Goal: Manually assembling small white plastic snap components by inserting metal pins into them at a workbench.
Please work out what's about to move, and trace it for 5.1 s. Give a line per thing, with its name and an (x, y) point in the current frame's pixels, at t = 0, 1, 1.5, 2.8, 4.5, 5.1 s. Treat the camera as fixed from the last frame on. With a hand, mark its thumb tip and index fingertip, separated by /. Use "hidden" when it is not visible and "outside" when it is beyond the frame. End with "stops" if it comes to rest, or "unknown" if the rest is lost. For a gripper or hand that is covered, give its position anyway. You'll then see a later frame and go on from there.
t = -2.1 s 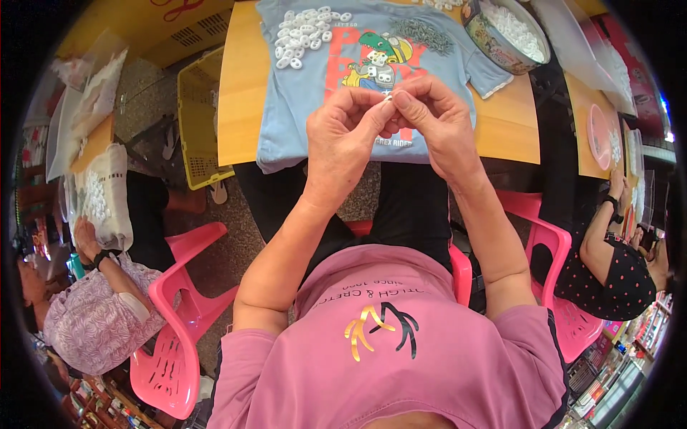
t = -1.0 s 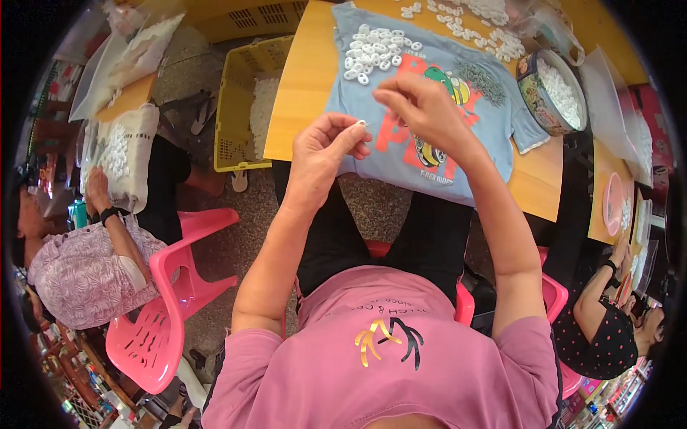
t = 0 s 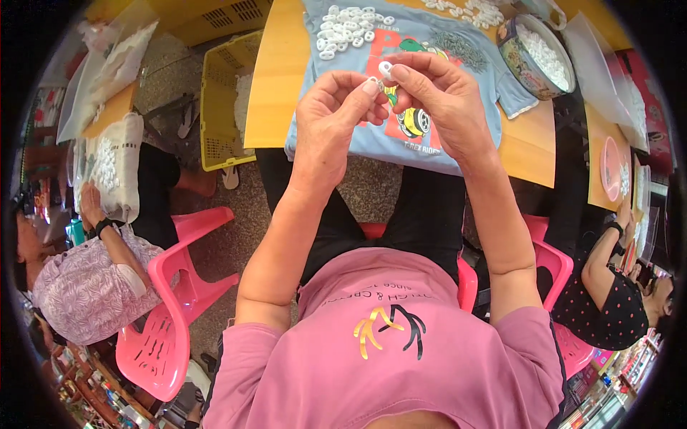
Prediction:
small white plastic insert: (374, 80) (381, 85) (381, 86) (389, 88) hidden hidden
white oval plastic shell: (385, 69) (399, 76) (399, 80) (397, 83) hidden hidden
left hand: (372, 83)/(373, 85) (381, 88)/(381, 89) (382, 90)/(381, 91) (388, 93)/(387, 93) (222, 85)/(209, 77) (417, 102)/(417, 96)
right hand: (401, 71)/(388, 62) (414, 76)/(401, 65) (412, 84)/(403, 67) (409, 92)/(402, 71) (489, 124)/(491, 118) (483, 133)/(486, 128)

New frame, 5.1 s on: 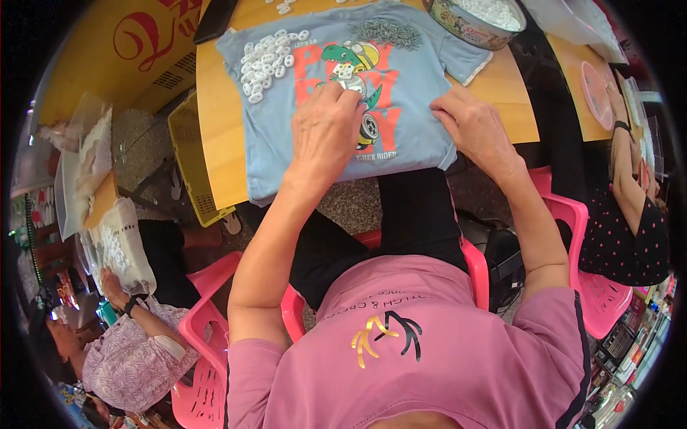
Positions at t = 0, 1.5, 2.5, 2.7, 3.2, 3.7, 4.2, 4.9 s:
small white plastic insert: hidden (369, 104) (377, 115) (379, 117) (384, 120) (376, 113) (374, 125) (343, 132)
small metal spring pin: hidden (397, 90) (388, 110) (388, 110) (387, 117) hidden hidden hidden
left hand: (358, 108)/(355, 103) (364, 108)/(371, 102) (374, 120)/(378, 110) (378, 124)/(376, 111) (384, 128)/(374, 121) (378, 120)/(373, 115) (369, 128)/(372, 125) (338, 138)/(337, 132)
right hand: (441, 112)/(442, 106) (408, 92)/(399, 89) (398, 109)/(390, 110) (399, 106)/(389, 110) (395, 113)/(392, 113) (383, 105)/(380, 112) (380, 116)/(388, 116) (344, 129)/(353, 128)

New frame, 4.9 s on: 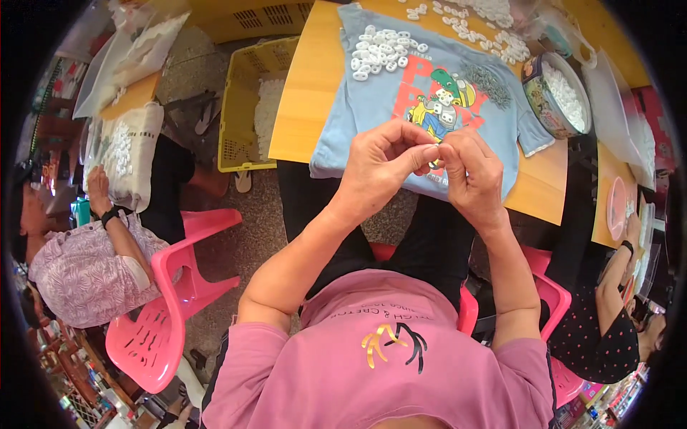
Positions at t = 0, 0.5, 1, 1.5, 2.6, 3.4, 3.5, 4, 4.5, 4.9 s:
small white plastic insert: (438, 147) (344, 114) (341, 112) (405, 126) (427, 141) (430, 143) (431, 142) (430, 141) (421, 137) (417, 138)
white oval plastic shell: (361, 75) (361, 75) (380, 82) (417, 118) (444, 139) (441, 138) (443, 137) (433, 137) (425, 134) (421, 135)
left hand: (433, 150)/(432, 144) (342, 118)/(341, 115) (340, 115)/(339, 112) (404, 130)/(401, 123) (427, 144)/(420, 137) (429, 146)/(422, 139) (430, 145)/(422, 138) (427, 148)/(420, 142) (418, 142)/(412, 136) (414, 145)/(409, 138)
right hand: (442, 145)/(445, 148) (374, 79)/(371, 73) (383, 81)/(378, 72) (429, 117)/(419, 104) (458, 147)/(445, 124) (454, 149)/(443, 128) (453, 148)/(443, 127) (440, 148)/(434, 128) (436, 144)/(432, 124) (428, 146)/(424, 127)

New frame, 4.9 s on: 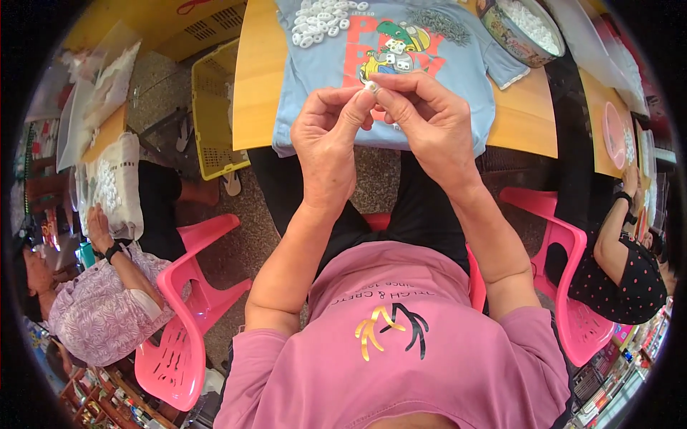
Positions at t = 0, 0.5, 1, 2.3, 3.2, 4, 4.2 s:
small white plastic insert: (368, 90) (362, 111) (330, 121) hidden hidden hidden hidden
white oval plastic shell: (371, 86) (362, 106) (330, 117) hidden hidden hidden hidden
left hand: (366, 98)/(361, 93) (352, 112)/(380, 91) (324, 124)/(352, 112) (363, 93)/(365, 71) (362, 103)/(366, 86) (384, 73)/(394, 58) (381, 75)/(389, 62)
right hand: (382, 95)/(373, 77) (381, 109)/(375, 56) (347, 119)/(345, 65) (453, 44)/(453, 38) (460, 49)/(459, 43) (473, 73)/(465, 65) (467, 78)/(461, 70)

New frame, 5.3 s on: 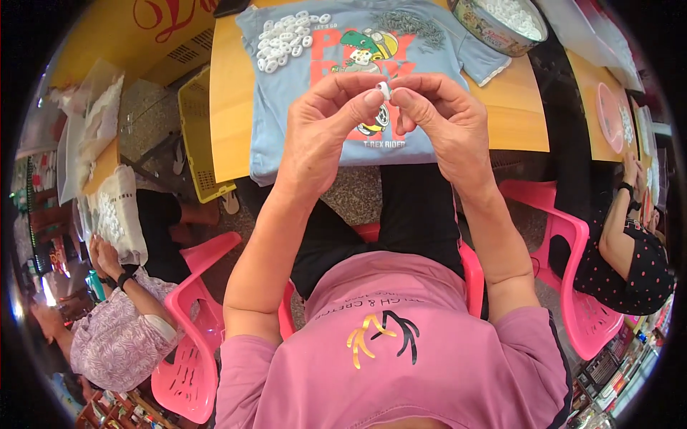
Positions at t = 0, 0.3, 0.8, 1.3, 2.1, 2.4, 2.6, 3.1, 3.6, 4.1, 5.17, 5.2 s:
small white plastic insert: (383, 90) (379, 103) (371, 101) (372, 110) (372, 112) (370, 111) (371, 112) (371, 116) (359, 109) (375, 123) (288, 114) (278, 115)
small metal spring pin: (393, 79) (382, 90) hidden hidden hidden hidden hidden hidden (377, 105) hidden hidden hidden
left hand: (379, 94)/(378, 81) (381, 112)/(377, 88) (369, 114)/(365, 102) (369, 117)/(371, 109) (370, 122)/(368, 118) (368, 121)/(366, 117) unknown
right hand: (401, 97)/(393, 84) (392, 101)/(389, 89) (388, 106)/(385, 98) (401, 99)/(390, 102) (396, 100)/(384, 103) (396, 99)/(384, 101) unknown

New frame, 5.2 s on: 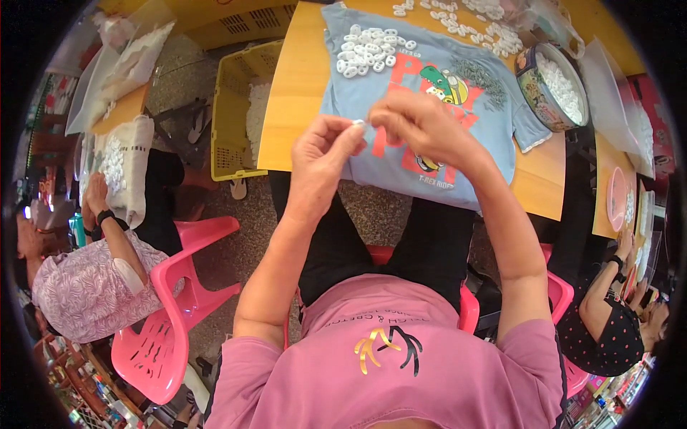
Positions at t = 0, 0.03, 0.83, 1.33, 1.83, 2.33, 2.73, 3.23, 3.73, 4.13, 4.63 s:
small white plastic insert: (359, 123) (349, 121) (348, 116) (385, 136) (399, 146) (398, 148) (401, 147) (399, 154) (357, 167) (291, 118) hidden
white oval plastic shell: (350, 72) (350, 72) (374, 90) (403, 137) (422, 131) (418, 138) (410, 143) (404, 150) (358, 163) (288, 116) hidden
left hand: (364, 131)/(363, 132) (353, 128)/(352, 129) (347, 124)/(346, 117) (382, 144)/(381, 134) (400, 155)/(397, 147) (400, 156)/(396, 151) (400, 155)/(396, 154) (398, 161)/(398, 158) (360, 174)/(390, 161) (294, 121)/(306, 101) (266, 96)/(249, 75)
right hand: (386, 116)/(385, 115) (377, 108)/(376, 106) (386, 85)/(368, 75) (410, 141)/(407, 123) (435, 138)/(421, 121) (426, 149)/(419, 126) (419, 154)/(412, 132) (414, 156)/(403, 136) (383, 169)/(383, 104) (394, 140)/(389, 105) (495, 109)/(498, 108)

